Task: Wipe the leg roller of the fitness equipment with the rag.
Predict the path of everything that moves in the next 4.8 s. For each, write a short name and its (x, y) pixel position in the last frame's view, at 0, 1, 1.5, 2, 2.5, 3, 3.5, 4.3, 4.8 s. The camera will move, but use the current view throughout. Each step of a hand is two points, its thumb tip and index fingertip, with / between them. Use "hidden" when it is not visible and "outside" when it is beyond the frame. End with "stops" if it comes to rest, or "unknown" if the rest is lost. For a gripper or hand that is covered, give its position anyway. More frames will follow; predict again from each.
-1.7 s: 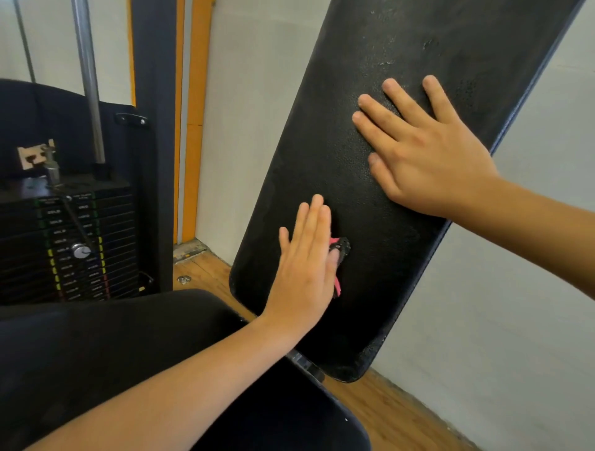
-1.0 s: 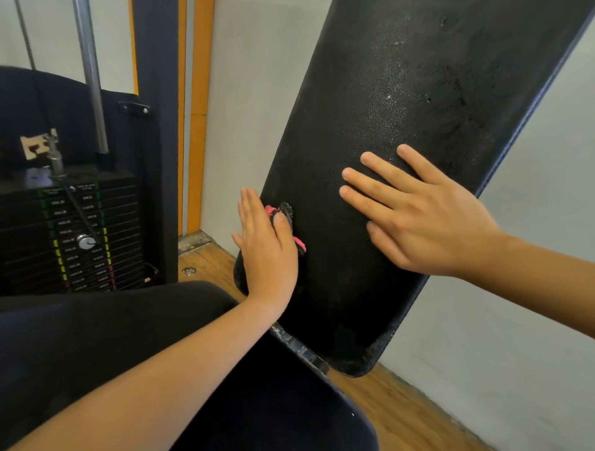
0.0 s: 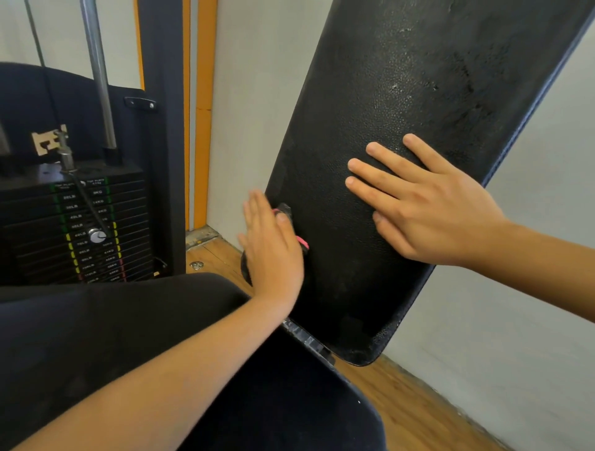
pink and dark gray rag: (288, 225) (327, 248) (334, 262) (358, 273) (363, 270) (366, 267) (282, 205) (265, 216) (267, 258)
left hand: (276, 213)/(253, 188) (318, 239)/(304, 201) (326, 255)/(295, 226) (343, 268)/(302, 253) (349, 268)/(309, 257) (350, 265)/(311, 252) (264, 195)/(234, 185) (253, 203)/(232, 187) (249, 246)/(224, 234)

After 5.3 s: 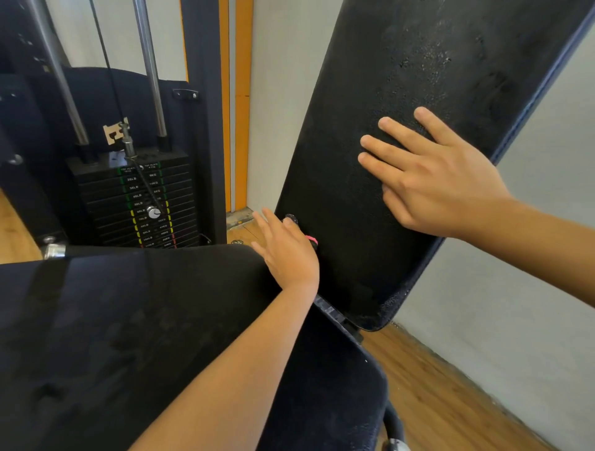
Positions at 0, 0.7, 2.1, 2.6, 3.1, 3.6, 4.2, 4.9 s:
pink and dark gray rag: (299, 231) (316, 247) (369, 273) (349, 267) (288, 229) (315, 254) (318, 255) (230, 138)
left hand: (283, 221)/(262, 209) (301, 240)/(279, 231) (352, 272)/(323, 258) (331, 261)/(304, 245) (273, 219)/(251, 201) (302, 242)/(276, 231) (324, 241)/(322, 245) (224, 101)/(219, 115)
right hand: (385, 179)/(373, 144) (385, 181)/(373, 143) (380, 185)/(367, 145) (383, 184)/(370, 142) (382, 183)/(370, 143) (382, 183)/(370, 143) (380, 190)/(364, 157) (370, 150)/(342, 118)

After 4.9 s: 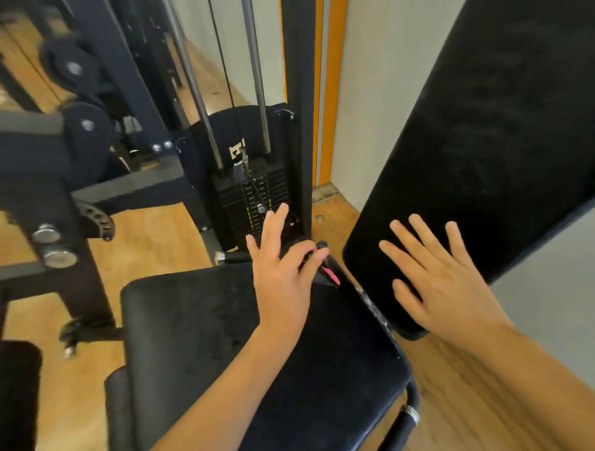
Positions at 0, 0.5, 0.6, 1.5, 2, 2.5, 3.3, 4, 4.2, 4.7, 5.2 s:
pink and dark gray rag: (321, 267) (100, 256) outside hidden outside outside outside outside outside outside outside
left hand: (319, 249)/(316, 248) (71, 230)/(80, 227) outside unknown
right hand: (396, 277)/(388, 240) (272, 287)/(266, 195) (196, 348)/(201, 234) outside outside outside outside outside outside outside outside

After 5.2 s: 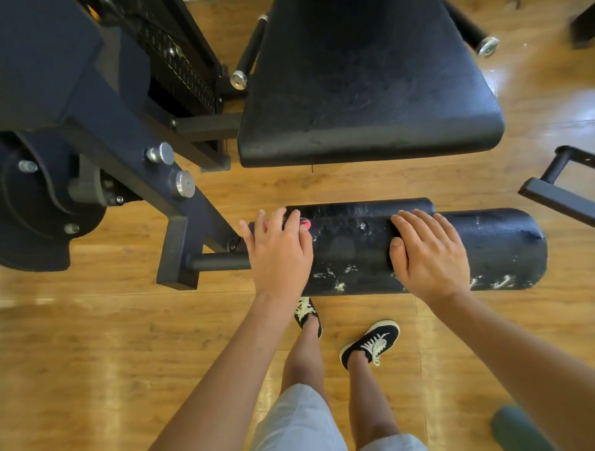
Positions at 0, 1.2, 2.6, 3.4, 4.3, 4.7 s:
pink and dark gray rag: (301, 226) (329, 218) (350, 216) (358, 214) (412, 215) (435, 216)
left hand: (297, 225)/(295, 215) (326, 220)/(315, 192) (347, 214)/(329, 186) (354, 211)/(336, 184) (406, 208)/(399, 182) (434, 211)/(420, 173)
right hand: (398, 234)/(398, 218) (400, 235)/(401, 218) (420, 240)/(423, 219) (468, 233)/(471, 216) (469, 233)/(468, 216) (470, 234)/(467, 217)

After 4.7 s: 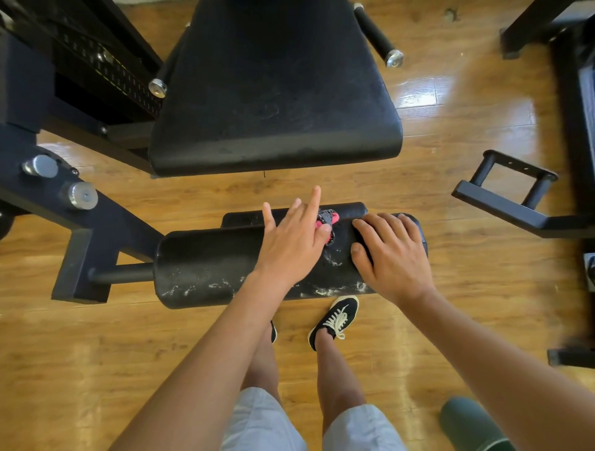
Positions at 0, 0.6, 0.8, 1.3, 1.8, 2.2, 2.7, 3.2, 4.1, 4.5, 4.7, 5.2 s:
pink and dark gray rag: (325, 222) (333, 220) (338, 220) (353, 218) (384, 216) (388, 215) (402, 216) (332, 217) (181, 251) (182, 246) (187, 246) (205, 239)
left hand: (323, 218)/(311, 182) (331, 218)/(329, 192) (337, 217)/(333, 189) (351, 214)/(348, 187) (382, 212)/(380, 188) (388, 209)/(385, 188) (399, 211)/(398, 191) (327, 214)/(325, 195) (170, 257)/(176, 233) (172, 248)/(182, 228) (173, 239)/(183, 224) (193, 238)/(203, 232)
right hand: (357, 239)/(361, 222) (383, 245)/(387, 223) (382, 245)/(387, 223) (385, 247)/(391, 223) (400, 271)/(405, 242) (399, 271)/(406, 245) (399, 271)/(405, 246) (398, 266)/(401, 244) (348, 235)/(351, 218) stops

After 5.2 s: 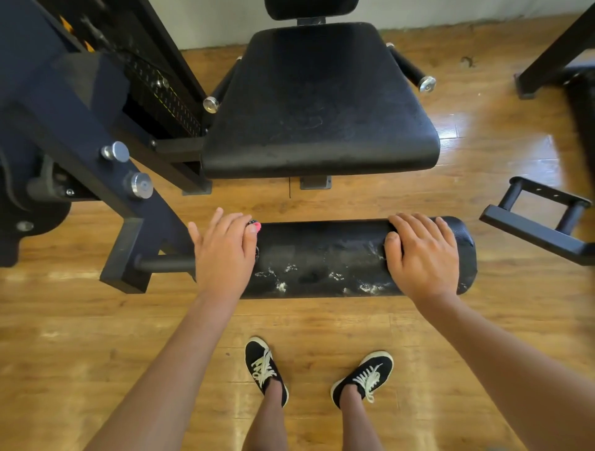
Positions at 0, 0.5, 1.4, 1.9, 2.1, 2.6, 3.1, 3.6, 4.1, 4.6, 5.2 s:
pink and dark gray rag: (253, 229) (268, 227) (288, 225) (307, 224) (302, 224) (315, 224) (333, 222) (353, 217) (360, 218) (357, 229) (352, 247)
left hand: (244, 225)/(250, 223) (261, 221)/(266, 219) (279, 220)/(284, 223) (301, 220)/(303, 221) (295, 219)/(298, 217) (309, 218)/(309, 216) (325, 217)/(327, 219) (353, 217)/(353, 219) (357, 218)/(354, 217) (352, 229)/(346, 204) (358, 263)/(331, 204)
right hand: (398, 230)/(396, 218) (397, 231)/(396, 218) (398, 231)/(396, 219) (397, 230)/(395, 219) (396, 230)/(395, 218) (397, 231)/(395, 219) (397, 230)/(395, 219) (396, 231)/(395, 219) (397, 231)/(395, 220) (397, 231)/(394, 221) (361, 240)/(354, 220)

